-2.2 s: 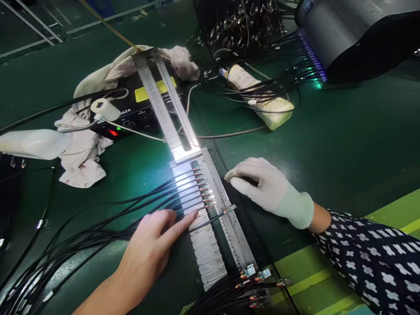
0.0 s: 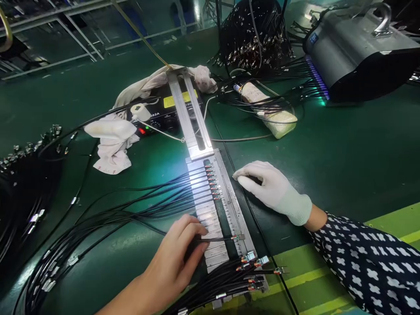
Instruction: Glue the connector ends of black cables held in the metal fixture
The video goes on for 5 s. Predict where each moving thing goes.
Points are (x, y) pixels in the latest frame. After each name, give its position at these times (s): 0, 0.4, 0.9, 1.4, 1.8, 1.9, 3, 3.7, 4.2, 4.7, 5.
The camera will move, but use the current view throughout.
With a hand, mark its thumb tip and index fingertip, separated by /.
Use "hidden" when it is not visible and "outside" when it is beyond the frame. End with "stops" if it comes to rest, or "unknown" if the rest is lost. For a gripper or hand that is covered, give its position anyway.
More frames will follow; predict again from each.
bundle of black cables with connectors: (79, 241) (79, 241) (79, 241) (79, 241) (79, 241) (79, 241) (79, 241) (79, 241) (79, 241) (67, 289) (79, 232)
left hand: (202, 241)/(207, 240) (184, 221)/(197, 211) (179, 222)/(199, 208) (181, 219)/(200, 207) (180, 219)/(199, 207) (181, 218)/(200, 207) (187, 218)/(200, 207) (180, 222)/(196, 209) (205, 212)/(218, 200) outside (125, 287)/(115, 270)

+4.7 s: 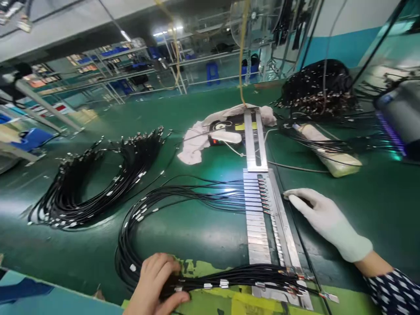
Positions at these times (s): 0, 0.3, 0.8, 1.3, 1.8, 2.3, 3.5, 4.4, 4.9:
bundle of black cables with connectors: (128, 232) (148, 196) (144, 198) (143, 197) (147, 185) stops
left hand: (189, 301)/(182, 276) (190, 238)/(182, 225) (195, 236)/(203, 238) (213, 225)/(214, 213) (218, 224)/(220, 212) (211, 230)/(216, 220) (233, 212)/(255, 214) (223, 230)/(226, 229) (246, 220)/(249, 222)
right hand: (292, 199)/(286, 198) (291, 198)/(286, 198) (291, 198)/(286, 198) (294, 201)/(287, 201) (294, 200)/(287, 200) (294, 201)/(288, 200) (295, 198)/(288, 200) (293, 212)/(287, 213) (293, 211)/(287, 213)

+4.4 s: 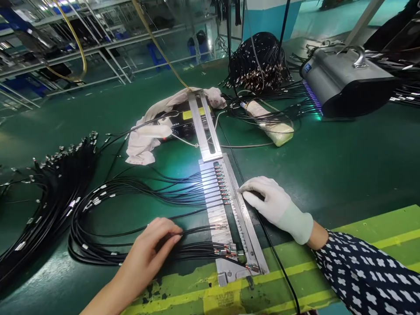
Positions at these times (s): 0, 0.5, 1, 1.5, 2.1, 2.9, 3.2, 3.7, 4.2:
left hand: (182, 235)/(186, 232) (204, 215)/(207, 216) (205, 216)/(218, 210) (205, 230)/(213, 222) (204, 221)/(218, 216) (205, 239)/(217, 232) (205, 245)/(208, 252) (206, 228)/(223, 218) (205, 232)/(221, 220)

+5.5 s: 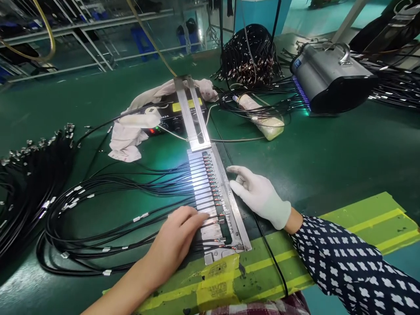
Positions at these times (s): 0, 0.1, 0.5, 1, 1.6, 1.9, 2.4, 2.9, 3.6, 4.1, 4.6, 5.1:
left hand: (195, 226)/(209, 218) (190, 226)/(209, 215) (194, 218)/(206, 210) (189, 223)/(206, 213) (188, 232)/(204, 221) (190, 226)/(209, 217) (192, 229)/(209, 217) (193, 231)/(211, 221) (203, 240)/(215, 228) (195, 248)/(203, 252) (188, 255)/(194, 256) (181, 254)/(189, 247)
right hand: (232, 181)/(228, 171) (233, 181)/(228, 171) (231, 181)/(226, 174) (231, 181)/(226, 175) (233, 185)/(227, 179) (232, 184)/(226, 179) (232, 184)/(226, 180) (232, 185)/(227, 181) (234, 192)/(228, 187) stops

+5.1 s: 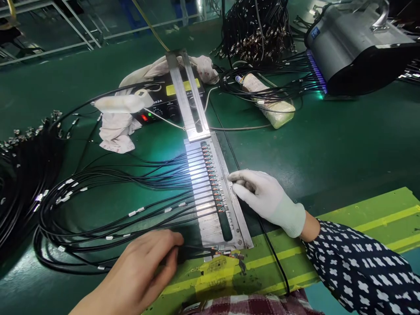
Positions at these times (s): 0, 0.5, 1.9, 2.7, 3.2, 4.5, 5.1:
left hand: (177, 253)/(186, 246) (194, 239)/(207, 230) (191, 246)/(200, 236) (189, 244)/(201, 230) (191, 244)/(205, 230) (190, 261)/(208, 242) (190, 255)/(212, 239)
right hand: (235, 185)/(227, 181) (234, 185)/(228, 182) (251, 219)/(229, 212) (255, 228)/(237, 221) (258, 231)/(233, 224) (252, 227)/(237, 213) (255, 227)/(238, 215)

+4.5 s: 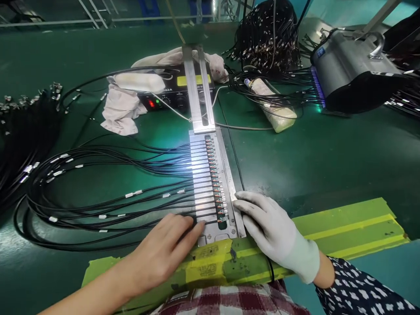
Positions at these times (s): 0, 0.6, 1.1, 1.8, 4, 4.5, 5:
glue syringe with hose: (248, 83) (248, 83) (248, 83) (248, 83) hidden hidden (361, 116)
taped paper sleeve: (272, 105) (272, 105) (272, 105) (272, 105) hidden hidden (286, 175)
left hand: (186, 241)/(204, 226) (187, 234)/(209, 222) (187, 233)/(206, 220) (187, 231)/(208, 220) unknown
right hand: (247, 217)/(233, 203) (249, 217)/(234, 205) (253, 227)/(229, 218) (254, 228)/(230, 218) outside unknown

